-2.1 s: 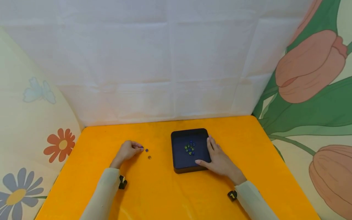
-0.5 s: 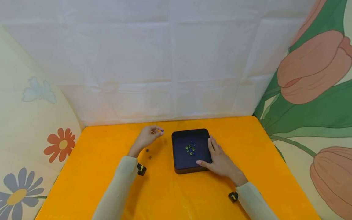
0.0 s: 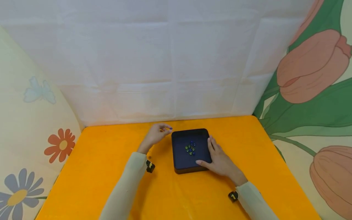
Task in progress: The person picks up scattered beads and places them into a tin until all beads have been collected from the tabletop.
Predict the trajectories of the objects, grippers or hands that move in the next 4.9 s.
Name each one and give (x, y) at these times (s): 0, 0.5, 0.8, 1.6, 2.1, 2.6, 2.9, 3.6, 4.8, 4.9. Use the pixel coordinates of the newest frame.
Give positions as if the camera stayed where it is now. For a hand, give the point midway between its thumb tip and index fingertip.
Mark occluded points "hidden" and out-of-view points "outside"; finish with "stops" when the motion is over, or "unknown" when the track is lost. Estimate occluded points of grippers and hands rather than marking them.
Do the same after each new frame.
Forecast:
blue glass bead: (171, 128) (180, 128) (186, 127) (197, 129) (197, 137) (198, 144) (198, 149) hidden hidden hidden
left hand: (166, 130) (176, 129) (181, 128) (192, 130) (193, 131) (190, 130) (185, 128) (157, 135) (141, 150) (141, 151)

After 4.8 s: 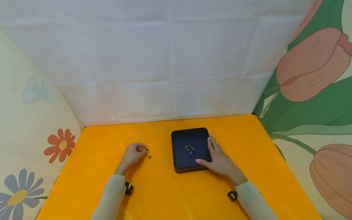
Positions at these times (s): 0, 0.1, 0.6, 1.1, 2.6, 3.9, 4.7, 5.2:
dark glass bead: (147, 150) (147, 150) (147, 150) (147, 150) (150, 144) (168, 132) (182, 129) (190, 126)
left hand: (141, 150) (141, 150) (142, 151) (142, 151) (145, 145) (164, 133) (178, 130) (186, 127)

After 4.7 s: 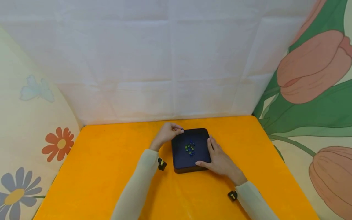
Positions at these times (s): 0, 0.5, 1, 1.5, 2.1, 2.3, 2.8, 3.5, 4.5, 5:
dark glass bead: (182, 129) (190, 126) (198, 127) (199, 128) hidden hidden hidden hidden hidden hidden
left hand: (178, 130) (186, 128) (193, 128) (195, 130) (195, 129) (194, 129) (183, 128) (164, 136) (144, 159) (143, 159)

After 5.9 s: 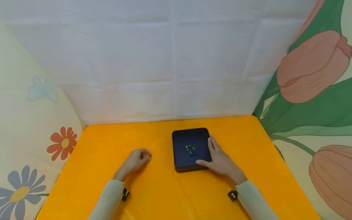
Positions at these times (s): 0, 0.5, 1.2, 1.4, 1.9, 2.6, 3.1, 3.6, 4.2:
clear glass bead: (150, 157) (151, 157) (152, 157) (153, 156) (157, 150) (165, 142) (169, 134) (172, 131) (180, 127)
left hand: (145, 158) (145, 158) (147, 159) (148, 158) (152, 151) (160, 142) (164, 136) (168, 131) (176, 128)

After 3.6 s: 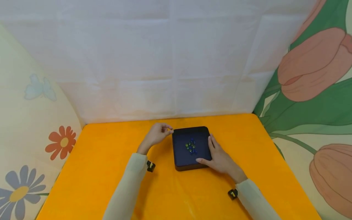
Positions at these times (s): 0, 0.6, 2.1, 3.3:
clear glass bead: (172, 130) (180, 126) (197, 127) (199, 142)
left hand: (168, 130) (175, 127) (193, 128) (192, 127)

